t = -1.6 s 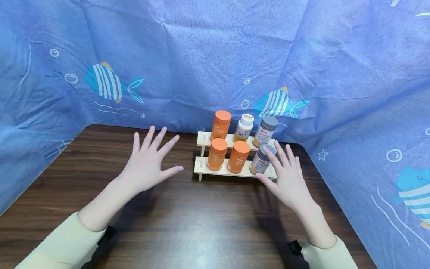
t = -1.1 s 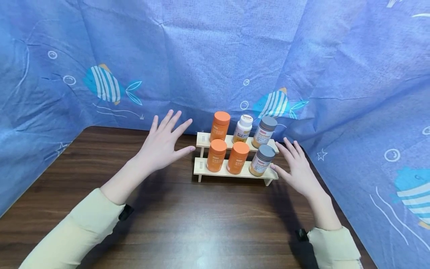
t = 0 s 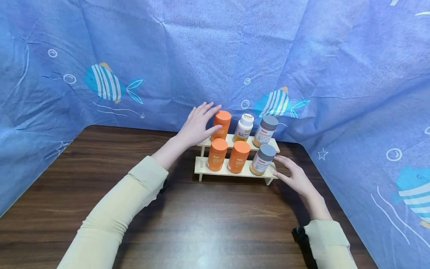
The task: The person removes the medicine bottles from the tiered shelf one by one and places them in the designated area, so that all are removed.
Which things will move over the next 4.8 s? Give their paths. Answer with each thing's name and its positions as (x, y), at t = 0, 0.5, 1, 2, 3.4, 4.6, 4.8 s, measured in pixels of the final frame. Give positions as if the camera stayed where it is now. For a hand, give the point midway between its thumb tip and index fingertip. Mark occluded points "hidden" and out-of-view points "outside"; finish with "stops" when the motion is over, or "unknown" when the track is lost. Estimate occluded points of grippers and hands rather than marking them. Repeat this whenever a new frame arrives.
orange medicine bottle: (221, 126) (221, 126) (221, 126) (220, 126) (194, 121) (177, 135) (176, 138)
left hand: (222, 116) (225, 117) (224, 115) (223, 116) (195, 109) (175, 126) (174, 128)

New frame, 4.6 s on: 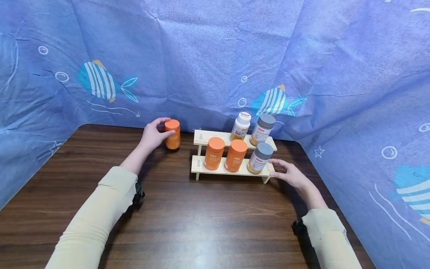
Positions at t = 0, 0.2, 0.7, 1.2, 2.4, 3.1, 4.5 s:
left hand: (171, 125) (170, 127) (170, 129) (168, 125) (190, 113) (211, 109) (245, 113)

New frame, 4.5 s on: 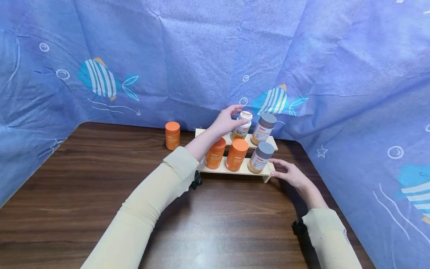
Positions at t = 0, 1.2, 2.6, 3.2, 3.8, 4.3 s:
white medicine bottle with yellow label: (242, 126) (241, 126) (217, 116) (199, 118) (178, 120) (161, 121)
left hand: (247, 112) (247, 115) (221, 104) (202, 105) (180, 107) (162, 108)

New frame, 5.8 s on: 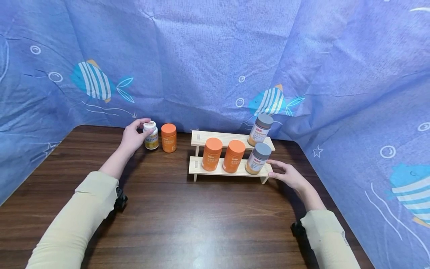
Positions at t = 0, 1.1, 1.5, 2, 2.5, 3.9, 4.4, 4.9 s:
left hand: (149, 124) (145, 126) (145, 124) (149, 121) (160, 118) (206, 112) (227, 113) (247, 114)

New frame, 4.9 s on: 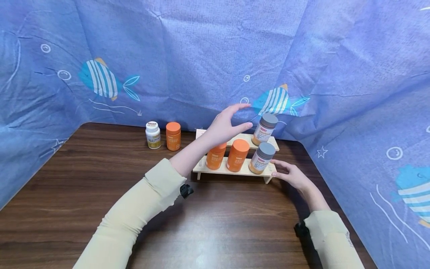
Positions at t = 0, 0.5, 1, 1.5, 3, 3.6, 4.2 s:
gray-capped medicine bottle: (265, 129) (265, 129) (265, 129) (264, 130) (267, 130) (262, 123) (255, 121)
left hand: (252, 114) (261, 115) (269, 117) (274, 121) (276, 119) (270, 112) (264, 107)

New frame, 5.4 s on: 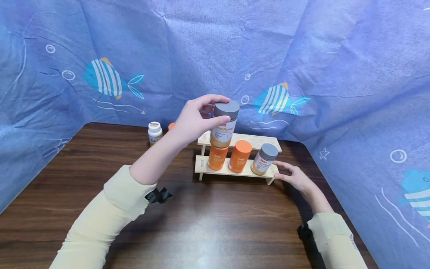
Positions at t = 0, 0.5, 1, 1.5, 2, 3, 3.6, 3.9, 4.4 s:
gray-capped medicine bottle: (224, 124) (205, 131) (175, 134) (153, 137) (139, 135) (133, 134) stops
left hand: (229, 108) (206, 117) (174, 124) (150, 129) (134, 127) (129, 124) stops

